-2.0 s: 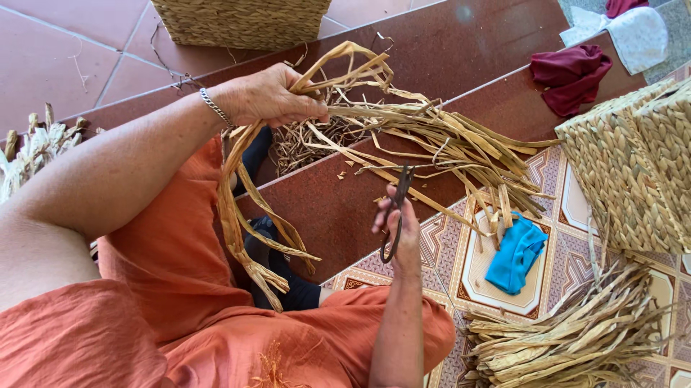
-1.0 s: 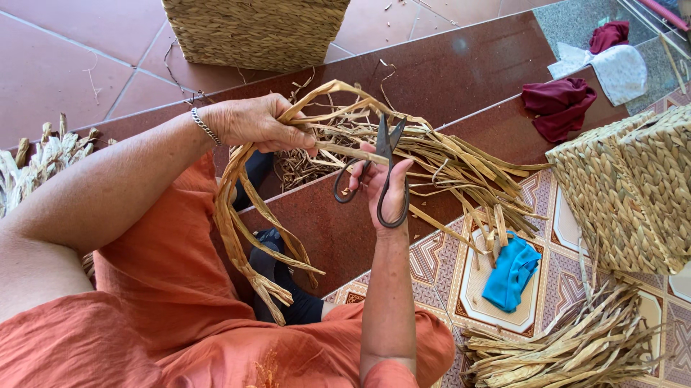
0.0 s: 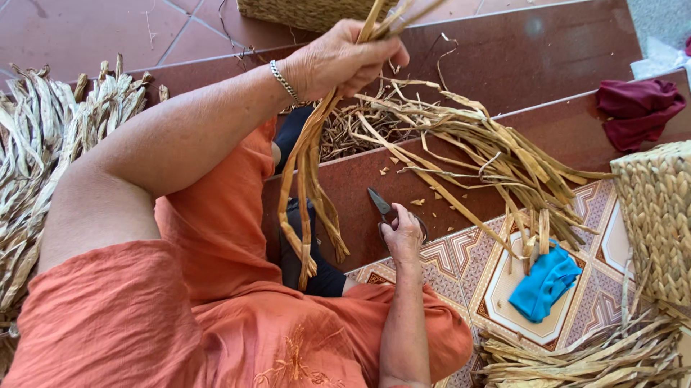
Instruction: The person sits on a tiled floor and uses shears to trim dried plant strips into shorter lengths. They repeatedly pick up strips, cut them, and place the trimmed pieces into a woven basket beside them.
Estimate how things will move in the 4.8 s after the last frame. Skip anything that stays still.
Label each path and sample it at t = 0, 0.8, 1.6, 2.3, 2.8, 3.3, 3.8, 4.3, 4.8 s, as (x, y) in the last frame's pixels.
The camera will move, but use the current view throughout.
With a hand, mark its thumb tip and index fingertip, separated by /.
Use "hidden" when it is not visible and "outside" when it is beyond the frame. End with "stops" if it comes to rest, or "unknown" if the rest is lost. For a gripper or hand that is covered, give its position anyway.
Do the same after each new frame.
bunch of dried plant strips: (322, 113) (380, 127) (401, 156) (424, 241) (583, 231) (613, 276) (523, 305) outside (577, 372)
left hand: (396, 46)/(397, 69) (443, 8)/(456, 40) outside/(441, 9) outside (481, 247)/(499, 218) (475, 246)/(467, 255) (413, 257)/(400, 249) (507, 350)/(489, 348) (472, 356)/(463, 345)
right hand: (381, 226)/(393, 205) (342, 168)/(379, 130) (395, 218)/(375, 227) (421, 272)/(395, 276) (602, 237)/(587, 210) outside (622, 331)/(610, 315) unknown

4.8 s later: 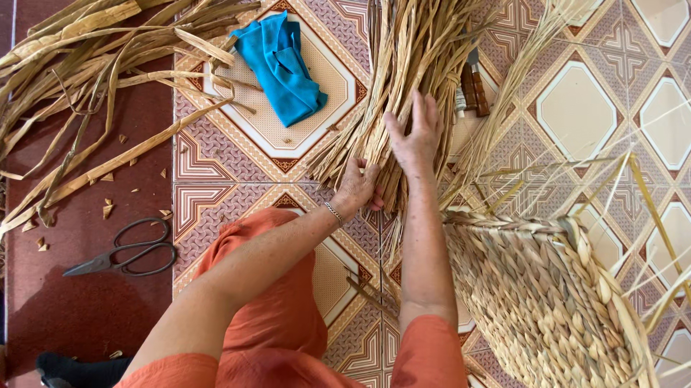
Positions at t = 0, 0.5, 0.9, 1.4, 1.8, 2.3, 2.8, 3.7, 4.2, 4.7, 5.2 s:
black metal shears: (121, 253) (121, 253) (121, 253) (121, 253) (121, 253) (121, 253) (121, 253) (121, 253) (132, 255) (151, 247) (109, 243)
long tan dried plant strip: (119, 160) (119, 160) (119, 160) (150, 200) (155, 220) (166, 190) (166, 227) (154, 235) (195, 272) (189, 272) (185, 274)
left hand: (377, 168)/(369, 167) (350, 193)/(351, 190) (188, 170)/(183, 146) (192, 181)/(196, 176) (142, 231)/(136, 234) (89, 248)/(86, 247) (173, 226)/(173, 220) (13, 219)/(34, 203) (71, 218)/(82, 208) (61, 231)/(48, 211) (93, 217)/(74, 197)
right hand: (386, 116)/(417, 92) (383, 117)/(411, 95) (354, 94)/(355, 91) (280, 117)/(264, 127) (274, 104)/(265, 108) (336, 85)/(328, 87) (299, 88)/(321, 72) (189, 219)/(193, 221) (195, 223)/(187, 215) (212, 221)/(196, 206) (165, 218)/(157, 198)

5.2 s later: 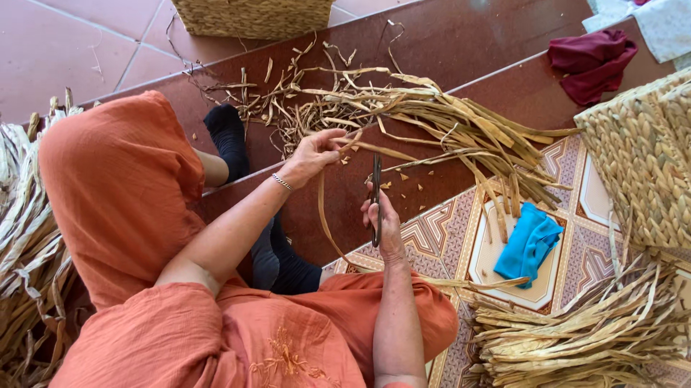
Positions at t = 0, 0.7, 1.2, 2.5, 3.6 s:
black metal shears: (377, 200) (381, 202) (370, 206) (407, 210) (403, 204)
long tan dried plant strip: (329, 235) (337, 243) stops
greenish dried plant strip: (426, 162) (426, 162) (426, 162) (426, 162) (412, 155)
left hand: (338, 153)/(345, 135) (354, 170)/(354, 173) (351, 175)/(350, 177) (348, 175)/(356, 167) (345, 162)/(347, 166)
right hand: (370, 204)/(370, 186) (374, 203)/(373, 187) (362, 206)/(366, 193) (398, 200)/(400, 206) (390, 198)/(385, 197)

